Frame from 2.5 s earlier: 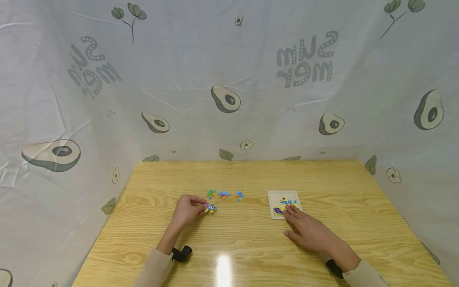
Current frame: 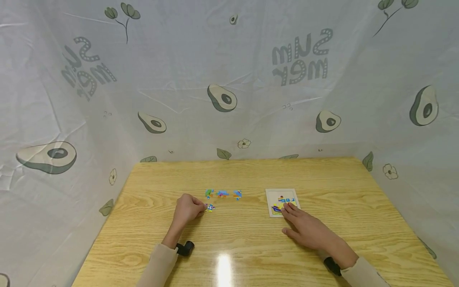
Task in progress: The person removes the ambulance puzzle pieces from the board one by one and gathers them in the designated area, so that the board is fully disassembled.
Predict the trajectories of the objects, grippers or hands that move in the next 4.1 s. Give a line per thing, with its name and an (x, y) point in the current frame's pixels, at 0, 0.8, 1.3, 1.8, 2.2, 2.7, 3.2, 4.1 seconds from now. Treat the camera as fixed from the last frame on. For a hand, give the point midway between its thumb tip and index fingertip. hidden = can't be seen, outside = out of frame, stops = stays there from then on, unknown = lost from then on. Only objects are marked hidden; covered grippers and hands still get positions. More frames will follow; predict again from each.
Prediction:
left hand: (210, 208) (217, 190) (268, 187) (285, 196) (287, 201) (287, 202) (287, 201) (288, 198)

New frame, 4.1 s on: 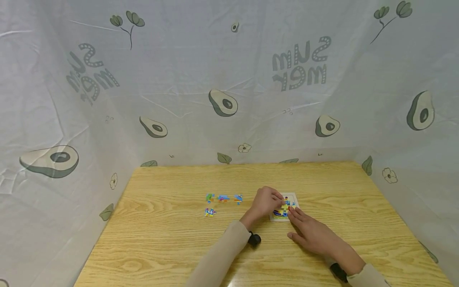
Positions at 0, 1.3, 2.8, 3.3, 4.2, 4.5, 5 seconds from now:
yellow and blue puzzle piece with red siren tab: (285, 204) (267, 197) (230, 213) (224, 212) stops
left hand: (288, 201) (270, 194) (232, 209) (225, 208) (224, 208) (224, 208) (227, 210)

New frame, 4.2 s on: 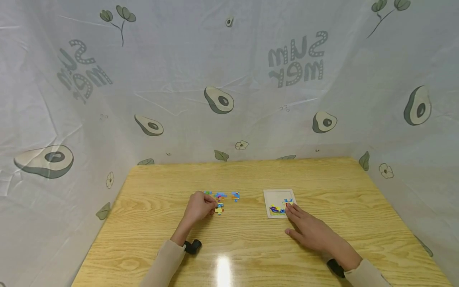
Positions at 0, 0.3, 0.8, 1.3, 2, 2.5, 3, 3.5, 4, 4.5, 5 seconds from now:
left hand: (221, 205) (221, 205) (224, 208) (225, 207) (247, 188) (273, 191) (289, 197) (293, 199) stops

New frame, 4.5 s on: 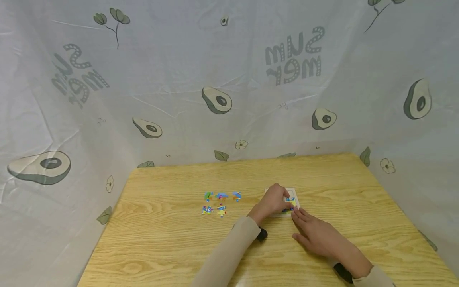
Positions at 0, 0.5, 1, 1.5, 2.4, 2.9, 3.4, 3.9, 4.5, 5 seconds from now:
yellow puzzle piece with windshield and red spot: (291, 201) (292, 200) (292, 201) (290, 198) (272, 188) (250, 195) (237, 205) (235, 208) stops
left hand: (295, 202) (294, 201) (293, 199) (292, 195) (272, 185) (250, 192) (239, 202) (238, 206) (242, 207) (242, 208)

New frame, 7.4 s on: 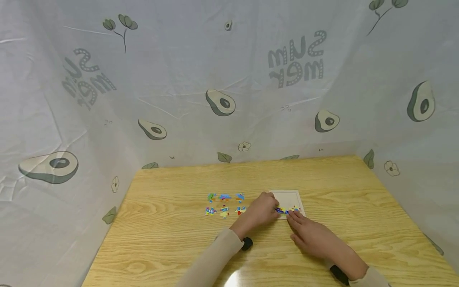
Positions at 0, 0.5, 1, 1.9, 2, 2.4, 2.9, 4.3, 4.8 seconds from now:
yellow corner puzzle piece with dark blue stripe: (279, 210) (279, 210) (278, 210) (278, 210) (278, 209) (278, 208) (277, 206) (235, 212) (212, 220)
left hand: (283, 213) (283, 211) (284, 211) (285, 209) (285, 209) (285, 209) (282, 206) (238, 210) (216, 217)

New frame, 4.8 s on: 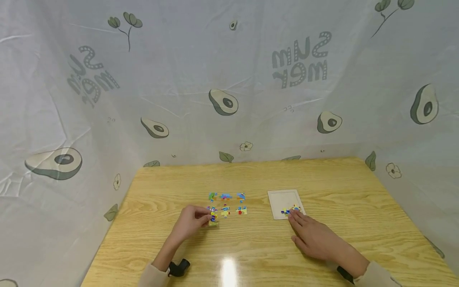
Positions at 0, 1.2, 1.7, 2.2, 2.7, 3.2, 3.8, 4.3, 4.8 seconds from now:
left hand: (217, 216) (212, 221) (214, 221) (215, 223) (214, 217) (230, 197) (274, 203) (292, 210) (292, 213)

